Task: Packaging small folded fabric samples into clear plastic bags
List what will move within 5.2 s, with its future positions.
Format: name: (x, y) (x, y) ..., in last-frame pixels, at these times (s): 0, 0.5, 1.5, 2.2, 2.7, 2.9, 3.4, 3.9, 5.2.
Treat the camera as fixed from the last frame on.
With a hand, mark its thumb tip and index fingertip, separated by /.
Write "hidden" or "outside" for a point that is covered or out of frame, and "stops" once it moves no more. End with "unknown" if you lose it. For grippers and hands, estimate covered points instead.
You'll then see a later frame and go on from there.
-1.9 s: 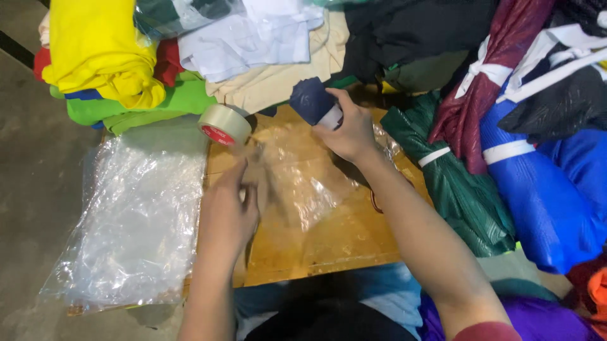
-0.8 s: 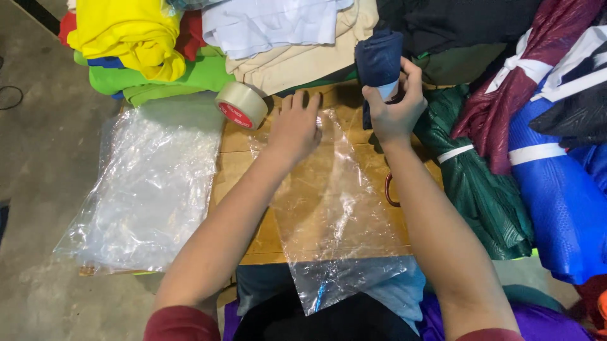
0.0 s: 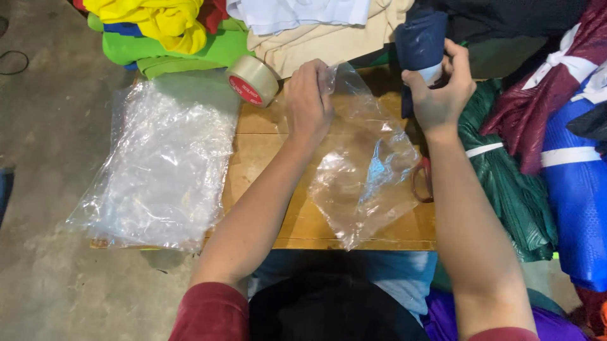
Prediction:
navy fabric bundle with white tie: (421, 57) (413, 63) (409, 68) (411, 65) (403, 67) (400, 69) (411, 59) (387, 64) (456, 99)
clear plastic bag: (360, 161) (374, 139) (347, 187) (350, 143) (364, 137) (367, 117) (354, 114) (337, 110) (343, 98)
left hand: (319, 77)/(326, 77) (289, 60)/(281, 56) (370, 156)/(391, 135) (356, 91)/(349, 88) (329, 73)/(325, 80) (367, 112)/(349, 58) (362, 116)/(342, 89) (399, 143)/(378, 136) (390, 124)/(381, 135)
right hand: (406, 71)/(439, 45) (403, 79)/(423, 55) (398, 81)/(422, 57) (402, 79)/(422, 57) (396, 82)/(415, 61) (392, 82)/(411, 61) (402, 71)/(421, 52) (382, 82)/(402, 54) (449, 106)/(476, 80)

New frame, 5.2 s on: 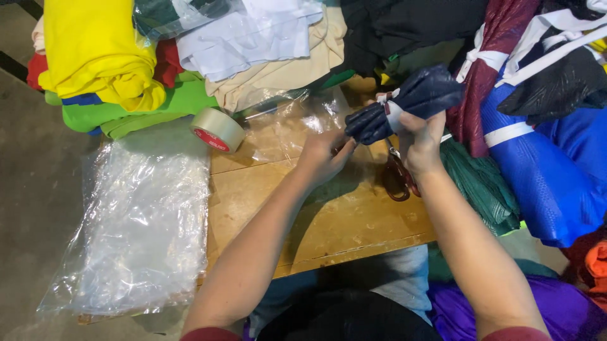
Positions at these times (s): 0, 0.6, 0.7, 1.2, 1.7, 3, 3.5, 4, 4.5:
navy fabric bundle with white tie: (402, 106) (396, 126) (377, 120) (395, 106) (388, 106) (359, 118) (362, 115) (354, 114) (348, 120)
left hand: (353, 138)/(347, 149) (357, 150)/(356, 142) (348, 151)/(354, 142) (345, 133)/(350, 125) (342, 128)/(346, 120) (348, 126)/(336, 140) (354, 148)/(355, 143) (353, 142)/(348, 140) (360, 160)/(358, 113)
right hand: (398, 113)/(414, 87) (394, 108)/(375, 101) (389, 114)/(365, 112) (395, 119)/(412, 81) (377, 120)/(408, 92) (369, 137)/(369, 133) (374, 137)/(380, 119) (380, 130)/(392, 114) (375, 135)/(372, 124)

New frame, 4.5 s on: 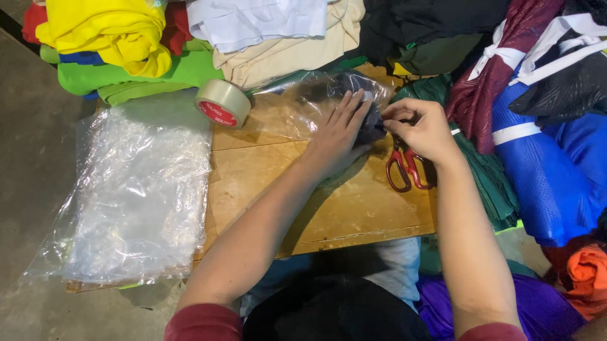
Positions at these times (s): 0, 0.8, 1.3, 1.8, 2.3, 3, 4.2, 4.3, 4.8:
navy fabric bundle with white tie: (360, 106) (344, 113) (349, 118) (363, 122) (345, 116) (336, 104) (339, 96) (337, 99) (342, 104)
clear plastic bag: (321, 106) (315, 108) (310, 108) (319, 109) (314, 108) (318, 109) (346, 67) (343, 68) (360, 60)
left hand: (367, 148)/(372, 100) (382, 146)/(387, 108) (375, 150)/(351, 82) (365, 169)/(370, 100) (367, 157)/(373, 104) (365, 139)/(371, 107) (319, 134)/(306, 92) (335, 140)/(309, 93) (315, 142)/(304, 99)
right hand: (386, 124)/(384, 112) (378, 132)/(370, 127) (358, 142)/(363, 146) (372, 121)/(367, 126) (373, 122)/(365, 121) (405, 108)/(389, 107) (351, 90)/(358, 92) (345, 90)/(352, 96) (353, 120)/(358, 106)

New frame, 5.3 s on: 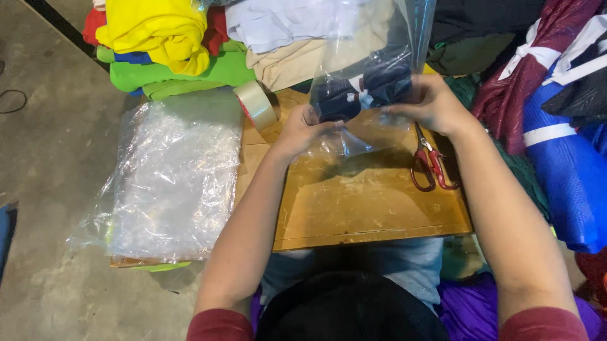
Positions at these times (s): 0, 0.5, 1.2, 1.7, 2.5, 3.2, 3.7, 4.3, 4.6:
navy fabric bundle with white tie: (362, 89) (371, 81) (377, 93) (374, 92) (377, 136) (364, 129) (368, 131) (363, 144) (363, 143)
clear plastic bag: (370, 71) (377, 76) (391, 79) (388, 85) (388, 102) (367, 97) (367, 93) (364, 100) (364, 99)
left hand: (344, 127)/(339, 113) (348, 125)/(345, 117) (352, 128)/(348, 107) (345, 120)/(340, 100) (352, 117)/(350, 108) (352, 116)/(346, 100) (352, 120)/(350, 118) (342, 107)/(340, 93) (341, 106)/(328, 74)
right hand: (377, 116)/(378, 100) (391, 113)/(396, 110) (417, 73)/(402, 92) (411, 85)/(405, 64) (427, 76)/(397, 84) (388, 94)/(376, 100) (393, 88)/(391, 102) (422, 93)/(419, 52) (423, 85)/(405, 81)

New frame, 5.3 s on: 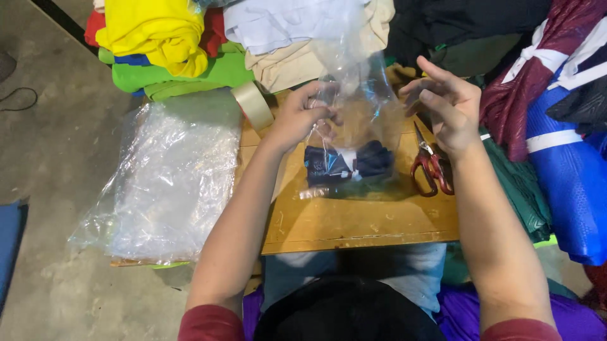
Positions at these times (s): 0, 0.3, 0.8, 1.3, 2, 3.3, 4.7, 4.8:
navy fabric bundle with white tie: (349, 164) (357, 183) (354, 192) (353, 202) (353, 181) (357, 163) (358, 188) (359, 190)
clear plastic bag: (351, 118) (356, 136) (359, 146) (363, 152) (374, 125) (400, 109) (402, 166) (404, 170)
left hand: (326, 117)/(339, 89) (338, 131)/(343, 119) (330, 125)/(333, 118) (343, 133)/(348, 133) (333, 105)/(339, 105) (349, 124)/(341, 127) (369, 149)/(363, 138) (368, 151)/(366, 130)
right hand: (423, 94)/(421, 61) (400, 104)/(393, 71) (404, 119)/(392, 107) (403, 95)/(401, 94) (435, 79)/(437, 74) (481, 59)/(497, 52) (538, 240)/(538, 212) (535, 235)/(537, 218)

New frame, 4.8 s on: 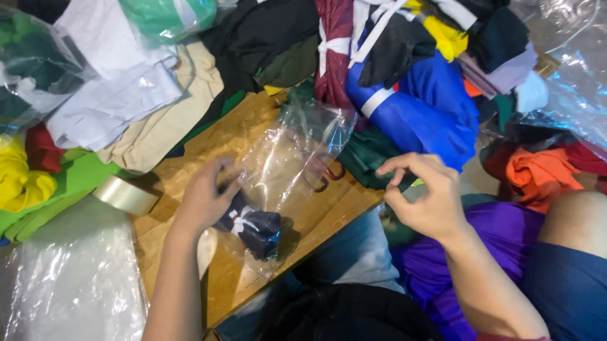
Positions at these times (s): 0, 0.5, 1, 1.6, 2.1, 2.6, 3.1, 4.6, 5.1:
navy fabric bundle with white tie: (247, 224) (221, 205) (220, 227) (204, 224) (191, 229) (180, 228) (183, 235) stops
clear plastic bag: (283, 182) (277, 167) (276, 195) (270, 201) (259, 205) (236, 204) stops
left hand: (244, 182)/(235, 165) (315, 231)/(279, 175) (252, 267)/(235, 210) (214, 276)/(215, 217) (210, 269)/(213, 221) (222, 250)/(220, 219) (319, 284)/(316, 261) (312, 238)/(311, 238) (313, 272)/(305, 203)
right hand: (390, 185)/(378, 173) (371, 166)/(356, 158) (362, 123)/(344, 128) (318, 124)/(310, 129) (323, 135)/(313, 112) (286, 207)/(291, 180) (284, 190)/(288, 164) (335, 217)/(337, 206) (304, 303)/(292, 215)

